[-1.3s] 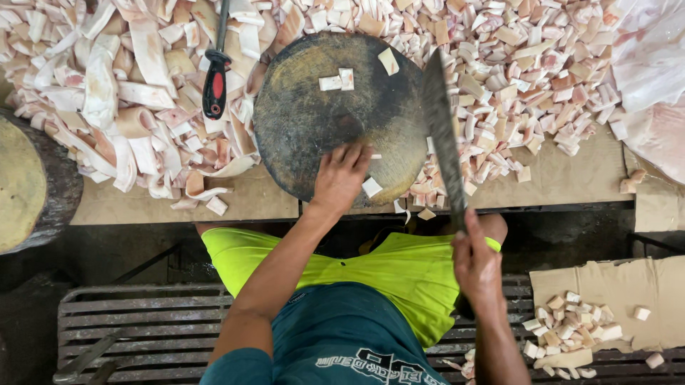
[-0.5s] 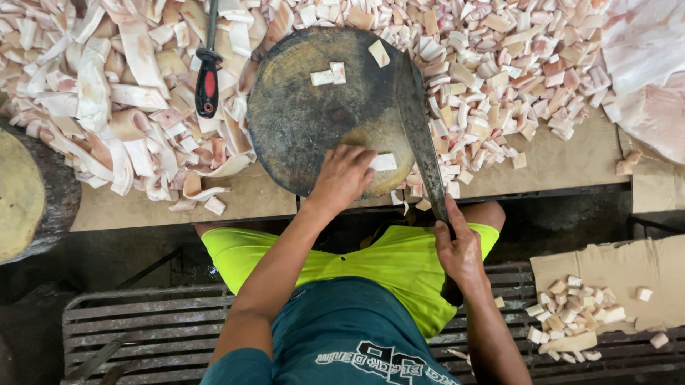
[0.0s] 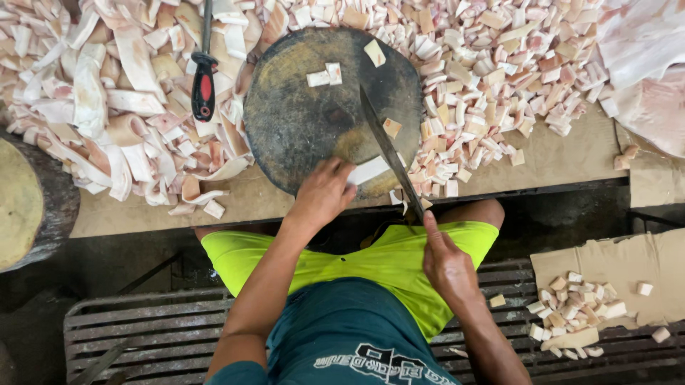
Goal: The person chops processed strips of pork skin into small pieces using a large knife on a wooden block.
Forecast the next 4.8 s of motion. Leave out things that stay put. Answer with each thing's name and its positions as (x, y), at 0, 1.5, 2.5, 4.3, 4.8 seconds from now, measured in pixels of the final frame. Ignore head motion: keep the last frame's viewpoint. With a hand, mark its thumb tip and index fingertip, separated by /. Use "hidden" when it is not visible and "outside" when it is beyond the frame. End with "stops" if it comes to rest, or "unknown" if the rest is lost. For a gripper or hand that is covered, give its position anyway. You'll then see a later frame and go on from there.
large knife: (397, 166) (396, 177) (349, 88) (358, 87) (359, 76)
left hand: (354, 188)/(351, 168) (355, 188)/(346, 178) (358, 201)/(345, 179) (163, 3)/outside outside
right hand: (432, 241)/(434, 211) (437, 259)/(435, 229) (399, 174)/(442, 150) (357, 153)/(357, 138) (356, 147)/(355, 133)

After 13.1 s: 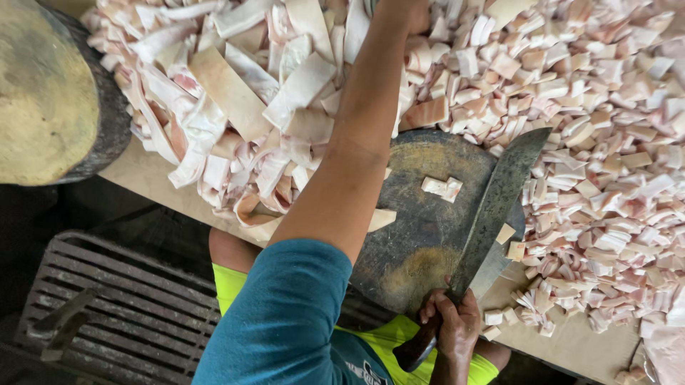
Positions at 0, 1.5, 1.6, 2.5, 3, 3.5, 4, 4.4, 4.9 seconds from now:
large knife: (484, 235) (478, 301) (505, 320) (490, 326) (496, 327) (493, 326) (563, 348) (551, 344) (545, 342)
pinkish pork skin strip: hidden hidden hidden (438, 288) (416, 289) (436, 294) (450, 302) (444, 299) (451, 308)
right hand: (442, 294)/(447, 274) (469, 370)/(475, 361) (483, 377)/(492, 366) outside/(499, 380) outside/(504, 379) outside/(497, 375) outside outside outside

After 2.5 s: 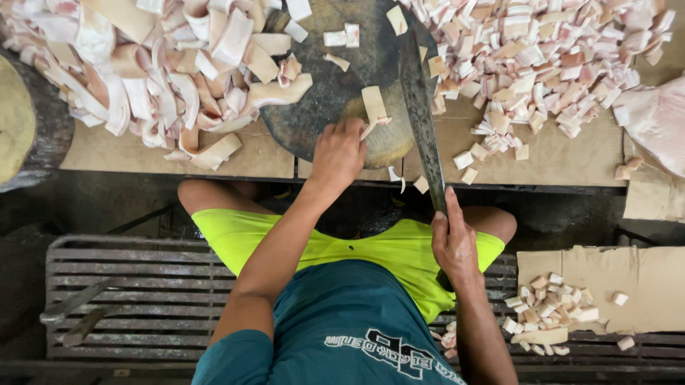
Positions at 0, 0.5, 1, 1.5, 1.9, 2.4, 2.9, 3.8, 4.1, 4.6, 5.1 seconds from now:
large knife: (426, 144) (431, 143) (433, 147) (480, 118) (471, 123) (467, 124) (453, 127) (423, 137) (387, 150) (383, 153) (442, 124)
pinkish pork skin strip: (367, 129) (354, 144) (373, 141) (383, 138) (378, 139) (381, 138) (369, 144) (373, 146) (370, 148) (365, 152) hidden
left hand: (362, 144)/(363, 128) (379, 125)/(374, 112) (385, 135)/(387, 123) (384, 149)/(386, 127) (389, 144)/(388, 128) (381, 157)/(376, 130) (350, 159)/(346, 144) (363, 165)/(360, 152) (363, 163)/(358, 152) (361, 162)/(358, 147) (219, 166)/(203, 145)
right hand: (439, 214)/(451, 187) (444, 212)/(455, 184) (440, 215)/(452, 188) (460, 211)/(479, 190) (465, 216)/(481, 192) (464, 221)/(479, 197) (459, 226)/(473, 200) (441, 224)/(447, 198) (425, 224)/(426, 196) (422, 231)/(420, 200) (460, 195)/(465, 171)

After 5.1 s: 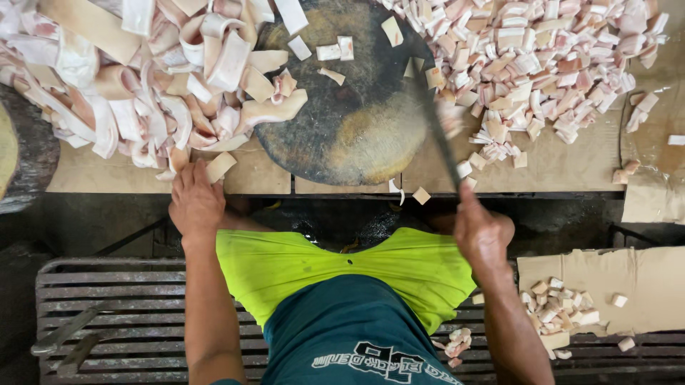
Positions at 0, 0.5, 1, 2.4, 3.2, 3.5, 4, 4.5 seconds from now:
large knife: (441, 139) (459, 153) (478, 139) (430, 139) (454, 144) (469, 156) (461, 161) (449, 170)
short curled pork skin strip: (217, 168) (288, 160) (392, 162) (387, 166) hidden hidden hidden hidden
thick folded pork skin strip: (229, 63) (229, 63) (229, 63) (229, 63) (241, 54) (241, 50) (222, 42) (405, 161)
left hand: (218, 185)/(202, 164) (291, 173)/(296, 163) (379, 166)/(385, 149) (376, 162)/(372, 163) (238, 93)/(233, 62) (243, 85)/(247, 63) (221, 62)/(211, 42) (393, 174)/(396, 148)
right hand: (461, 210)/(466, 185) (460, 226)/(473, 198) (470, 238)/(490, 217) (446, 243)/(456, 218) (471, 221)/(475, 195) (472, 222)/(483, 196) (461, 225)/(474, 198) (453, 238)/(470, 210)

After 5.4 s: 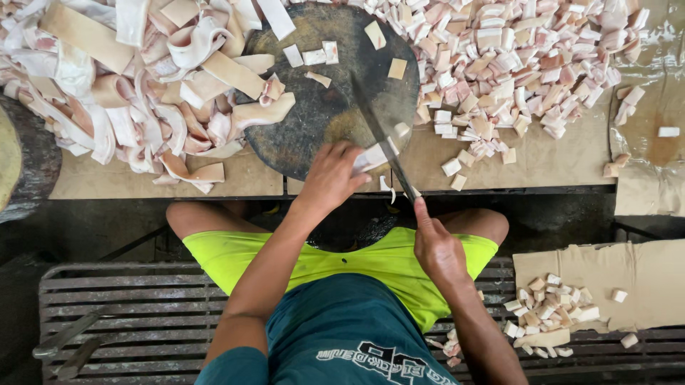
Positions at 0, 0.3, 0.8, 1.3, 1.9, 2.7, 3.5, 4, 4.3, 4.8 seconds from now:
large knife: (391, 155) (425, 129) (382, 150) (365, 160) (369, 154) (441, 150) (427, 145) (404, 147) (401, 143) (385, 153)
thick folded pork skin strip: (369, 158) (361, 163) (363, 161) (355, 160) (350, 160) hidden hidden hidden hidden hidden
flat tan and white pork skin strip: (234, 75) (234, 75) (234, 75) (234, 75) (234, 75) (261, 65) (375, 149) (367, 161) stops
left hand: (365, 178)/(360, 153) (343, 186)/(339, 166) (349, 180)/(344, 168) (349, 179)/(342, 172) (329, 168)/(325, 149) (256, 64)/(253, 50) (373, 163)/(361, 146) (348, 182)/(350, 157) (353, 177)/(354, 159) (358, 177)/(355, 162)
right hand: (424, 228)/(422, 201) (437, 231)/(448, 207) (417, 229)/(421, 202) (407, 236)/(401, 205) (408, 238)/(407, 207) (443, 217)/(455, 190) (439, 226)/(450, 199) (432, 228)/(436, 201) (430, 222)/(434, 198) (421, 226)/(419, 197)

